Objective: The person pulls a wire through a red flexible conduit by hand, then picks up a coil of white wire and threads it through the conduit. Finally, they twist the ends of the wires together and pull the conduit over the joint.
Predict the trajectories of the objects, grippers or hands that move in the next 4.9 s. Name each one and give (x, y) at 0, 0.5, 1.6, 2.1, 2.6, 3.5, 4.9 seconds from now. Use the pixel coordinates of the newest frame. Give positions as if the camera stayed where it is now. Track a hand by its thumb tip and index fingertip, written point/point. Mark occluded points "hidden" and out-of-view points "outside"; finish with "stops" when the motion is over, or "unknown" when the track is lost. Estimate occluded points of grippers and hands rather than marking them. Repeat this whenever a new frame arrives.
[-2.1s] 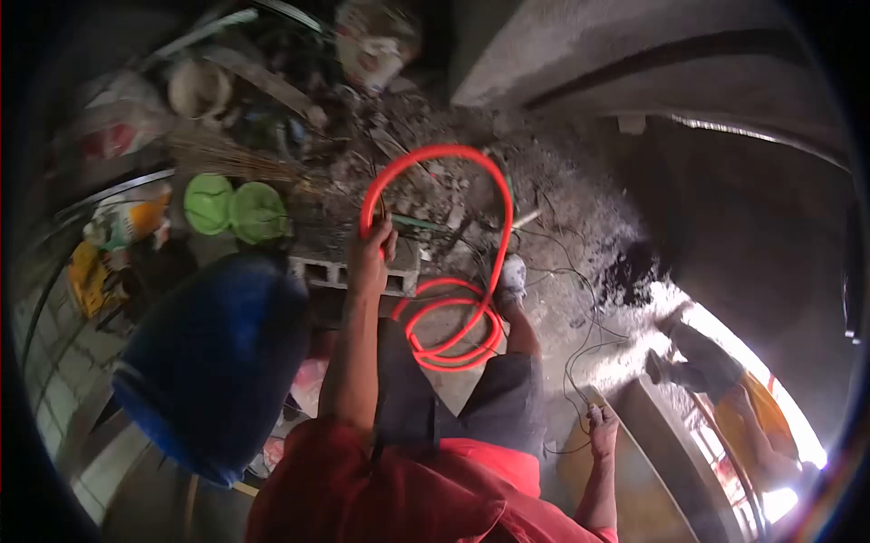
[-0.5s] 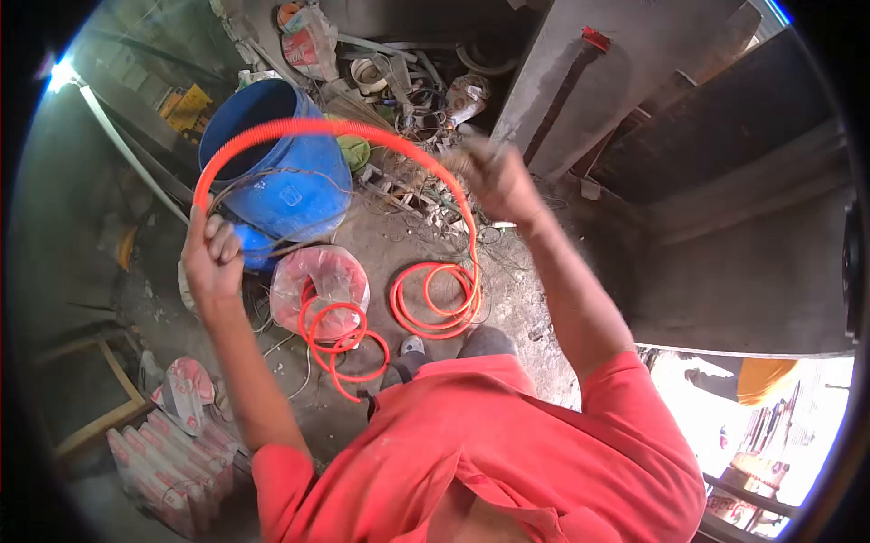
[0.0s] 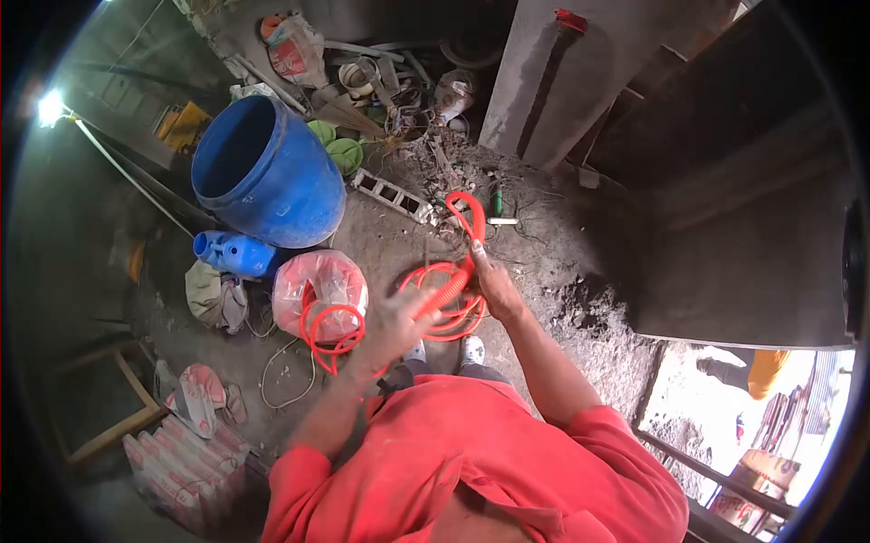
red flexible conduit: (469, 258) (481, 233) (456, 251) (478, 245) (512, 283) (477, 252) (458, 249)
bunch of brown and black wires: (432, 271) (440, 287) (281, 237) (392, 229) (381, 229) (380, 304) (357, 312)
left hand: (434, 311)/(428, 287) (397, 242)/(448, 254) (261, 161)/(277, 154) (358, 162)/(374, 165) (254, 60)/(255, 60) (198, 252)/(204, 259) (145, 254)/(149, 254)
right hand: (474, 243)/(456, 261) (444, 304)/(444, 303) (433, 263)/(421, 258) (396, 256)/(393, 255) (501, 351)/(504, 350) (539, 303)/(545, 309) (564, 294)/(570, 299)

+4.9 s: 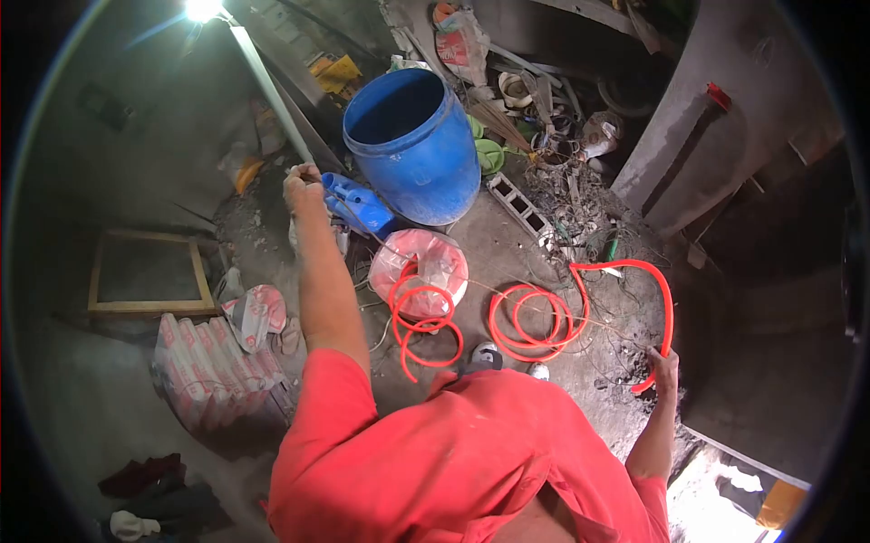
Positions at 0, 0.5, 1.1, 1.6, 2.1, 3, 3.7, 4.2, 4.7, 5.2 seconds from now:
red flexible conduit: (578, 271) (600, 272) (575, 262) (588, 248) (582, 263) (619, 257) (619, 269) (609, 257) (576, 269) (577, 279)
bunch of brown and black wires: (483, 286) (516, 280) (469, 198) (544, 221) (525, 236) (566, 232) (571, 261) (571, 241) (529, 242) (501, 235)
left hand: (290, 159)/(295, 161) (236, 177)/(237, 165) (370, 137)/(368, 133) (541, 192)/(539, 184) (481, 151)/(483, 152) (558, 213)/(543, 175) (567, 248)/(555, 212) (558, 219)/(547, 199) (498, 158)/(506, 151) (445, 129)/(458, 128)
right hand: (651, 346)/(655, 352) (664, 328)/(664, 331) (651, 301)/(653, 297) (569, 248)/(565, 255) (572, 278)/(575, 287) (594, 244)/(597, 259) (597, 264)/(601, 273) (587, 255)/(585, 267) (556, 274)/(560, 285) (560, 289)/(561, 296)

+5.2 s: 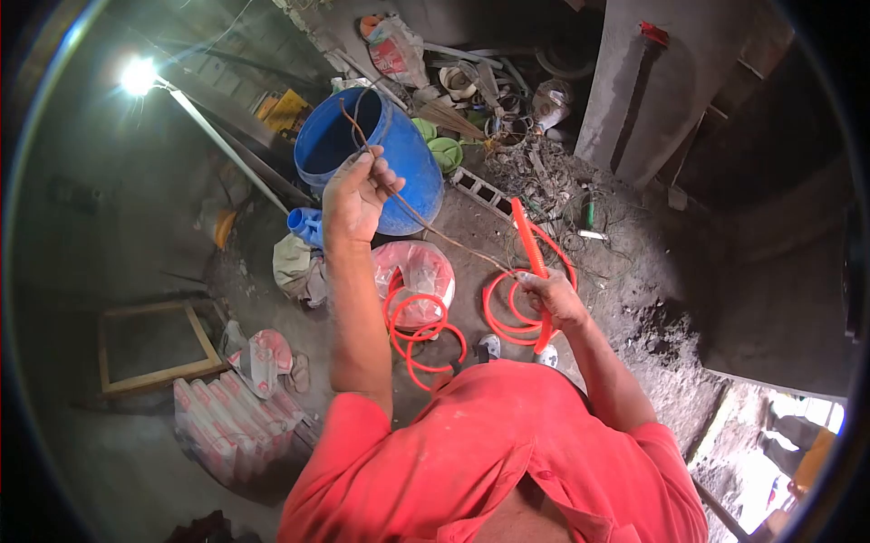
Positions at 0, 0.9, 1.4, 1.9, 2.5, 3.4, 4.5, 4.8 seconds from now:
red flexible conduit: (537, 258) (558, 248) (565, 244) (571, 235) (560, 208) (583, 172) (593, 216) (593, 216)
bunch of brown and black wires: (442, 235) (457, 246) (529, 230) (533, 216) (513, 184) (501, 178) (521, 168) (528, 178)
left hand: (358, 150)/(372, 145) (437, 196)/(432, 164) (535, 207)/(529, 194) (517, 182)/(521, 188) (517, 167)/(519, 171) (379, 139)/(390, 135) (515, 149)/(511, 149) (496, 137)/(502, 141)
right hand: (521, 272)/(526, 279) (565, 254)/(557, 258) (543, 241)/(547, 244) (550, 223)/(557, 228) (532, 194)/(536, 204) (665, 100)/(651, 107) (531, 172)/(525, 188) (540, 183)/(535, 186)

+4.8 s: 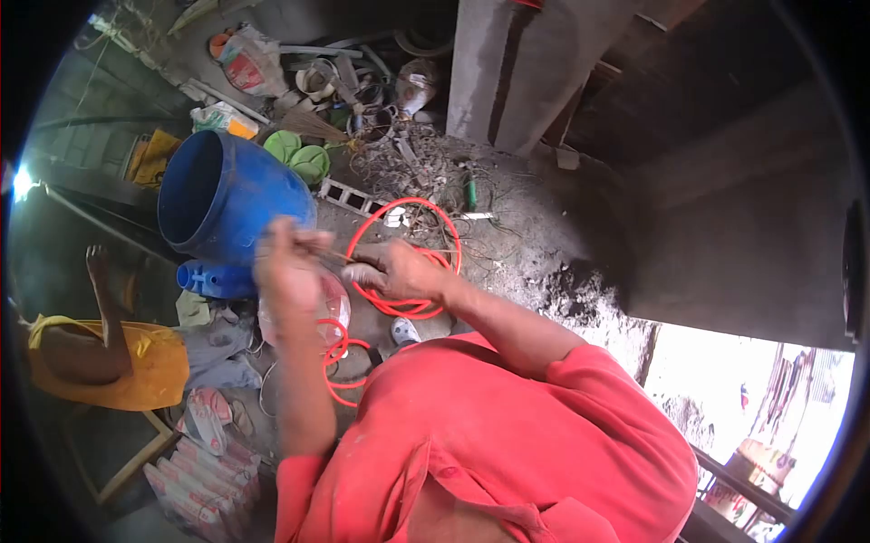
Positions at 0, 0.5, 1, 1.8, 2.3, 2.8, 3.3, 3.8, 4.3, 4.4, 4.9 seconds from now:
bunch of brown and black wires: (337, 257) (360, 146) (398, 233) (478, 111) (404, 276) (376, 282) (386, 142) (334, 257) (310, 258) (279, 241) (458, 203)
left hand: (289, 221)/(299, 221) (122, 317)/(125, 314) (318, 291)/(333, 291) (200, 250)/(207, 246) (231, 336)/(234, 341) (353, 283)/(349, 275) (89, 378)/(91, 369) (244, 410)/(229, 406) (223, 305)/(224, 303) (133, 366)/(137, 359) (146, 486)/(143, 485)
right hand: (351, 260)/(351, 256) (583, 76)/(578, 57) (443, 198)/(450, 202) (630, 71)/(628, 61) (482, 249)/(489, 244) (398, 283)/(405, 272) outside (370, 236)/(374, 230) (370, 242)/(372, 233) (409, 159)/(409, 154) (446, 117)/(448, 113)

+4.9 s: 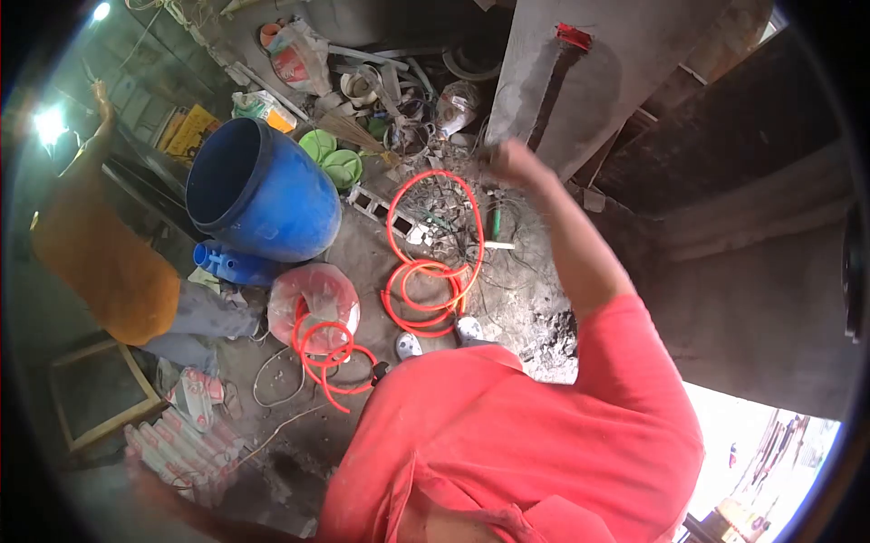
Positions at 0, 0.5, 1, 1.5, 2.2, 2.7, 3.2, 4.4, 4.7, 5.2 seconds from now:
bunch of brown and black wires: (483, 238) (366, 317) (376, 296) (339, 143) (369, 240) (390, 236) (342, 245) (317, 260) (305, 231) (367, 254)
left hand: (130, 451)/(127, 448) (295, 368)/(278, 358) (337, 304)/(335, 302) (147, 404)/(145, 397) (264, 348)/(268, 353) (226, 333)/(227, 335) (182, 320)/(180, 319) (183, 257)/(186, 261) (159, 345)/(160, 346) (360, 253)/(356, 245)
right hand: (484, 152)/(486, 148) (399, 303)/(403, 303) (420, 295)/(417, 283) (593, 3)/outside (464, 218)/(462, 205) (516, 180)/(521, 175) (508, 185)/(512, 177) (414, 244)/(407, 234) (416, 202)/(430, 194) (375, 243)/(374, 224)

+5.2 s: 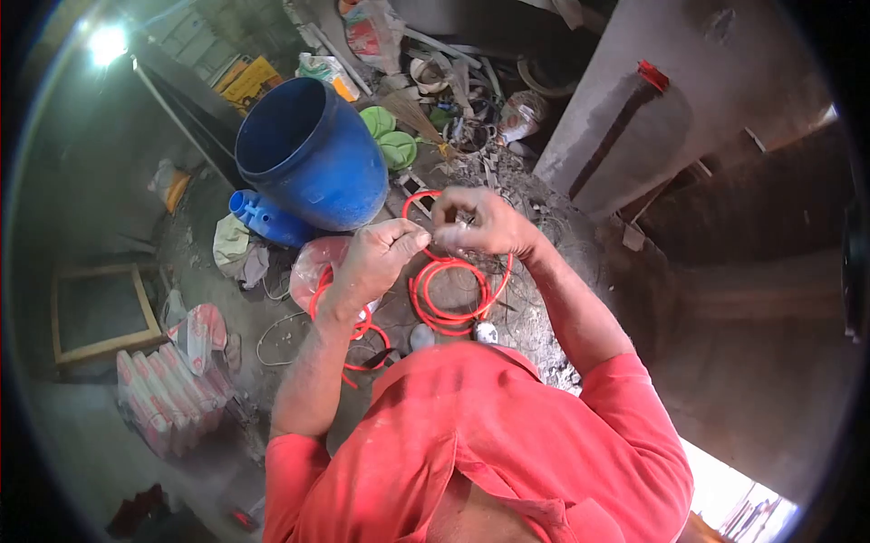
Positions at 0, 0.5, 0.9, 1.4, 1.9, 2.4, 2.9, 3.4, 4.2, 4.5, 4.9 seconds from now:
bunch of brown and black wires: (432, 244) (452, 212) (445, 216) (430, 187) (411, 195) (410, 200) (454, 247) (458, 233) (483, 249) (418, 267) (404, 222)
left hand: (426, 242)/(422, 232) (436, 222)/(433, 205) (427, 206)/(424, 218) (309, 194)/(313, 204) (338, 198)/(341, 208) (368, 194)/(368, 203) (433, 266)/(424, 261) (457, 247)/(471, 257) (415, 292)/(417, 285) (386, 275)/(387, 268) (362, 241)/(373, 244)
right hand: (443, 235)/(445, 216) (470, 234)/(478, 220) (470, 227)/(469, 218) (660, 221)/(658, 218) (560, 238)/(566, 229) (435, 218)/(430, 227) (483, 201)/(480, 213) (497, 177)/(479, 188) (561, 167)/(540, 178) (456, 220)/(455, 205) (453, 238)/(450, 226)

